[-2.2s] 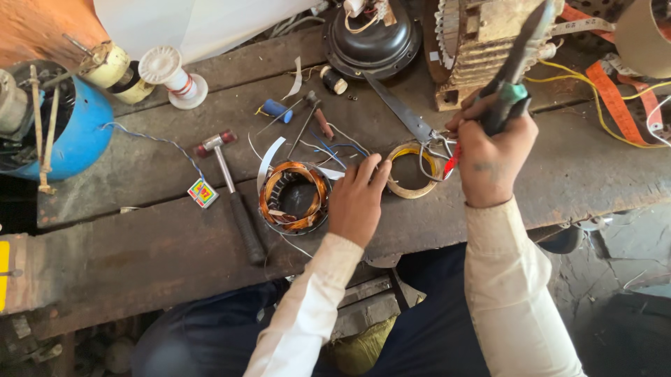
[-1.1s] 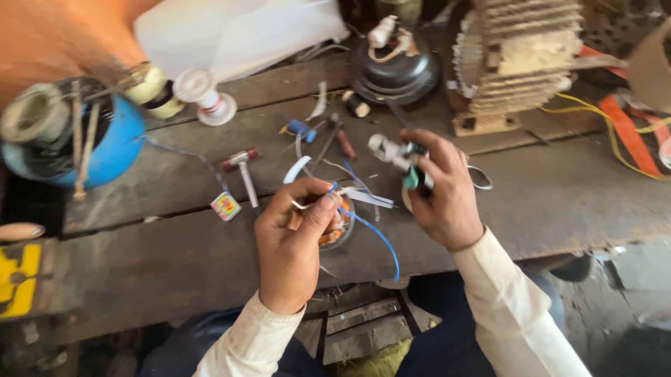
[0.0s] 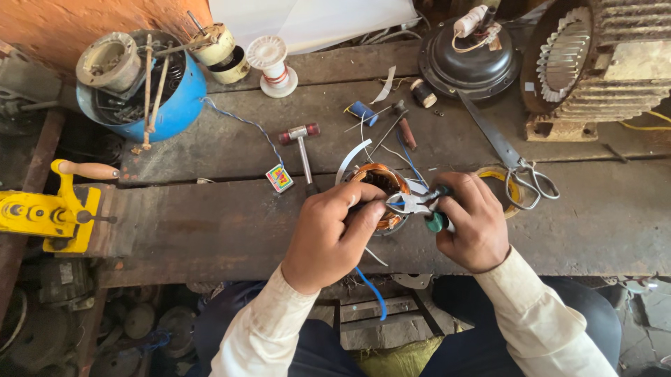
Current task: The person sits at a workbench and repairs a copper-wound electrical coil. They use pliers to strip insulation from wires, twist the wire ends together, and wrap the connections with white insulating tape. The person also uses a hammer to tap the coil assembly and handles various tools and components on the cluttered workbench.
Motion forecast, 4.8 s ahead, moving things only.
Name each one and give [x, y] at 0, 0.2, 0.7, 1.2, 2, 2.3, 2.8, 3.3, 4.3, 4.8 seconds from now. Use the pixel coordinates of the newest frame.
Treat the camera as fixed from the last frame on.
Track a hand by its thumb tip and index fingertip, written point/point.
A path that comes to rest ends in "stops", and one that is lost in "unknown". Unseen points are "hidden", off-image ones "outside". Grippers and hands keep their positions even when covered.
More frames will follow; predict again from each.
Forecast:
green-handled pliers: [432, 207] [443, 191] [435, 200] [427, 211] [432, 211] [430, 201] [433, 214] [440, 215] [424, 219] [420, 219]
short blue wire: [367, 282] [339, 280] [390, 194] [376, 199] [380, 188] [363, 179] [377, 196] [378, 216] [377, 206] [376, 199]
short white wire: [348, 199] [350, 205] [383, 217] [371, 212] [385, 167] [360, 202] [364, 216] [371, 223] [398, 164] [397, 158]
left hand: [378, 206]/[381, 201] [380, 204]/[398, 215] [413, 203]/[391, 195] [413, 211]/[359, 217] [412, 199]/[360, 210] [385, 187]/[380, 173] [382, 214]/[379, 195] [385, 222]/[386, 227] [384, 209]/[354, 220] [385, 201]/[352, 217]
right hand: [440, 216]/[440, 204] [452, 202]/[453, 192] [445, 213]/[440, 194] [422, 243]/[405, 227] [417, 247]/[404, 220] [439, 224]/[417, 197] [438, 221]/[437, 203] [449, 220]/[449, 204] [414, 260]/[396, 229] [405, 263]/[390, 234]

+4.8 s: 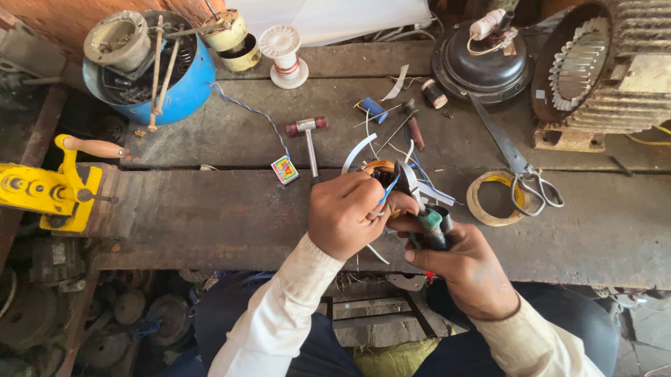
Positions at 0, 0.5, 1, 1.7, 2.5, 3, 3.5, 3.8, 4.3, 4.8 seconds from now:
green-handled pliers: [428, 215] [432, 201] [433, 212] [440, 211] [435, 217] [465, 180] [482, 173] [508, 163] [520, 162] [438, 184]
short blue wire: [387, 192] [376, 179] [386, 200] [388, 196] [390, 204] [350, 174] [343, 138] [419, 124] [448, 120] [448, 120]
short white wire: [409, 152] [403, 181] [397, 212] [403, 204] [422, 170] [365, 161] [361, 124] [374, 117] [356, 120] [336, 165]
left hand: [395, 194]/[362, 208] [405, 192]/[383, 175] [388, 207]/[394, 194] [390, 206]/[385, 203] [400, 212]/[367, 218] [378, 162]/[344, 178] [362, 126]/[342, 137] [426, 149]/[411, 119] [400, 145]/[408, 122] [395, 173]/[392, 161]
right hand: [410, 258]/[396, 228] [429, 222]/[418, 199] [440, 220]/[427, 187] [456, 221]/[448, 193] [436, 258]/[410, 225] [443, 213]/[431, 177] [459, 195]/[455, 170] [482, 185]/[479, 160] [501, 184]/[502, 152] [450, 213]/[438, 181]

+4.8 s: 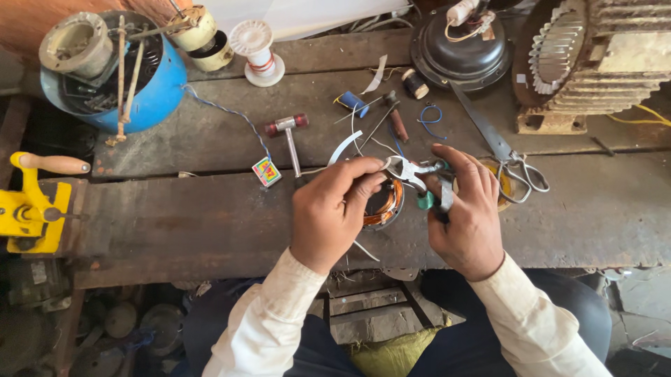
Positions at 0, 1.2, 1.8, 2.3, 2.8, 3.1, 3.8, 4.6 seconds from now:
green-handled pliers: [425, 182] [431, 204] [424, 194] [422, 211] [420, 200] [419, 190] [413, 193] [417, 195]
short white wire: [317, 171] [388, 198] [396, 203] [367, 151] [385, 141] [371, 165] [360, 143] [358, 188]
left hand: [379, 176]/[374, 163] [383, 196]/[387, 187] [392, 198]/[378, 185] [407, 203]/[371, 199] [405, 182]/[372, 184] [375, 177]/[372, 167] [374, 184]/[362, 183] [378, 192]/[363, 188]
right hand: [438, 210]/[424, 179] [437, 210]/[433, 197] [435, 215]/[425, 195] [421, 244]/[405, 218] [416, 240]/[401, 214] [431, 217]/[419, 188] [430, 220]/[414, 192] [436, 217]/[417, 193]

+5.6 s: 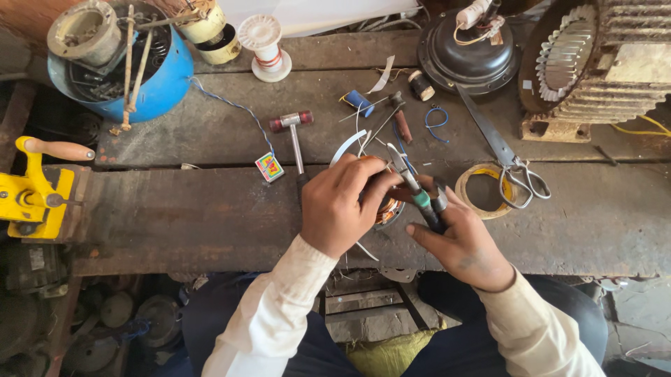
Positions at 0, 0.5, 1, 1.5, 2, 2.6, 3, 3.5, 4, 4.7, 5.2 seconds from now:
green-handled pliers: [420, 197] [428, 201] [424, 202] [432, 206] [429, 213] [496, 156] [455, 164] [457, 176] stops
short white wire: [364, 145] [388, 185] [417, 149] [396, 194] [385, 184] [374, 173] [321, 142] [311, 139] [348, 201] [319, 203] [346, 243]
left hand: [396, 174]/[380, 168] [387, 187]/[391, 176] [390, 191]/[384, 188] [391, 198]/[394, 184] [410, 202]/[381, 197] [367, 163]/[344, 169] [311, 138]/[310, 125] [333, 173]/[331, 173] [341, 200]/[333, 202] [365, 237]/[355, 233] [388, 301]/[377, 292]
right hand: [408, 233]/[404, 194] [431, 218]/[422, 195] [428, 222]/[419, 197] [434, 213]/[429, 197] [432, 250]/[409, 209] [475, 191]/[476, 154] [455, 191]/[465, 178] [447, 185]/[458, 176] [384, 267]/[382, 246] [409, 247]/[410, 246] [384, 232]/[365, 236]

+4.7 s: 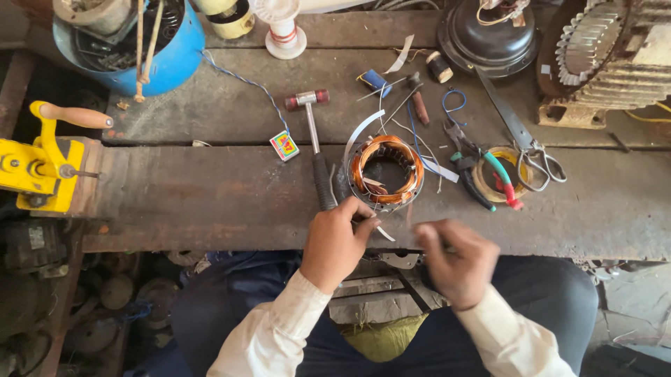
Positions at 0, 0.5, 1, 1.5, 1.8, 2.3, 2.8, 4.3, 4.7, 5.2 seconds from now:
short white wire: [332, 183] [359, 225] hidden hidden hidden [404, 255] [402, 255] [415, 252] [413, 248] [348, 159]
copper-wound stator coil: [386, 172] [386, 172] [388, 170] [386, 180] [396, 181] stops
left hand: [379, 219]/[369, 215] [400, 282]/[390, 274] [373, 206]/[374, 174] [399, 216]/[382, 205] [400, 218]/[398, 192] [403, 236]/[408, 231] [399, 245]/[405, 239] [411, 247]/[408, 246] [410, 237]/[409, 237] [352, 154]/[350, 151]
right hand: [423, 229]/[424, 228] [396, 215]/[376, 220] [392, 243]/[378, 232] [406, 263]/[394, 239] [419, 275]/[406, 247] [424, 269]/[416, 254] [410, 262]/[404, 254] [419, 257]/[417, 255] stops

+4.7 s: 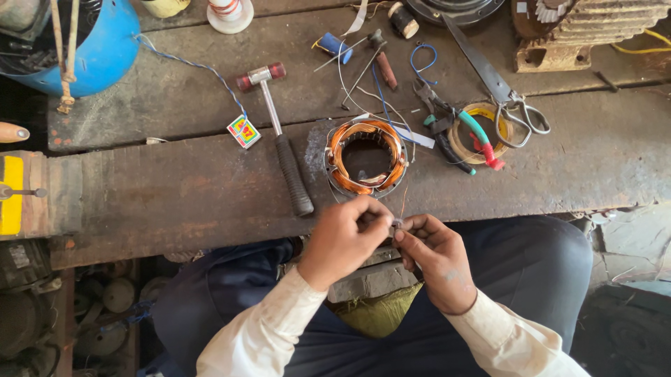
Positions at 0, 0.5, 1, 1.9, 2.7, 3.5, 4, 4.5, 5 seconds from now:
short blue wire: [423, 60] [423, 60] [407, 122] [382, 228] hidden [391, 276] [390, 269] [390, 267] [386, 258]
short white wire: [396, 223] [317, 135] [305, 106] stops
left hand: [387, 217]/[387, 216] [316, 132]/[313, 128] [437, 50]/[430, 47] [393, 191]/[388, 185] [381, 225]/[391, 218] [396, 220]/[399, 212] [397, 217]/[408, 212] [400, 214]/[409, 212] [403, 212]/[410, 212]
right hand: [400, 234]/[399, 231] [400, 233]/[399, 231] [393, 236]/[393, 236] [396, 230]/[393, 230] [410, 223]/[407, 220] [406, 227]/[404, 223] [408, 231]/[405, 225] stops

